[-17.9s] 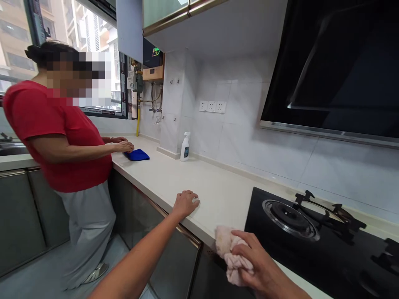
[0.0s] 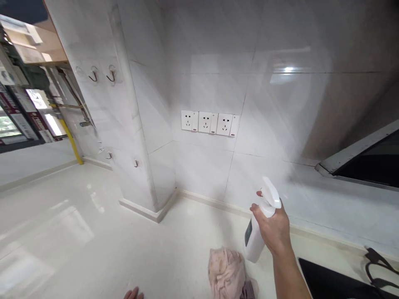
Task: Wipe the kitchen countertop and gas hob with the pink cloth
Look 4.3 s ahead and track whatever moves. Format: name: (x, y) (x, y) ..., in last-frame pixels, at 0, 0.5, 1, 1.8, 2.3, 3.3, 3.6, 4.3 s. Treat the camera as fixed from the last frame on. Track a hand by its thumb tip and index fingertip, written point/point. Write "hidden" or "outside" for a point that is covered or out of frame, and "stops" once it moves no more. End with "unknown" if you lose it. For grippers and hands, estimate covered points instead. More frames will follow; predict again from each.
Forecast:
white spray bottle: (260, 223) (261, 232) (251, 259) (257, 277) (242, 277) (210, 278) (204, 276) (201, 273)
right hand: (254, 203)/(259, 195) (254, 211)/(259, 202) (242, 233)/(248, 230) (245, 260)/(252, 253) unknown

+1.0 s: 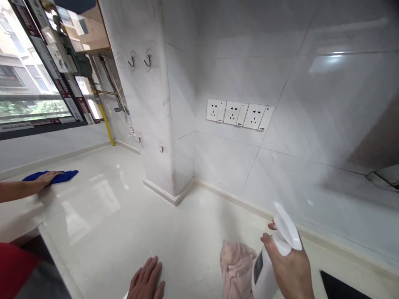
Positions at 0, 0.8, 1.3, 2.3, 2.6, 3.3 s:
white spray bottle: (272, 257) (275, 275) (258, 272) (226, 264) (222, 261) (217, 258)
right hand: (265, 231)/(270, 228) (264, 257)/(270, 251) unknown

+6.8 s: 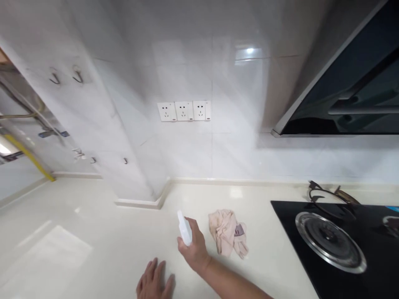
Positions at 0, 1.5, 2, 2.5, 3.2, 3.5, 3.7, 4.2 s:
pink cloth: (228, 232) (228, 232) (234, 254) (241, 281) (215, 271) (214, 271) (215, 272) (222, 280)
white spray bottle: (185, 229) hidden (137, 224) stops

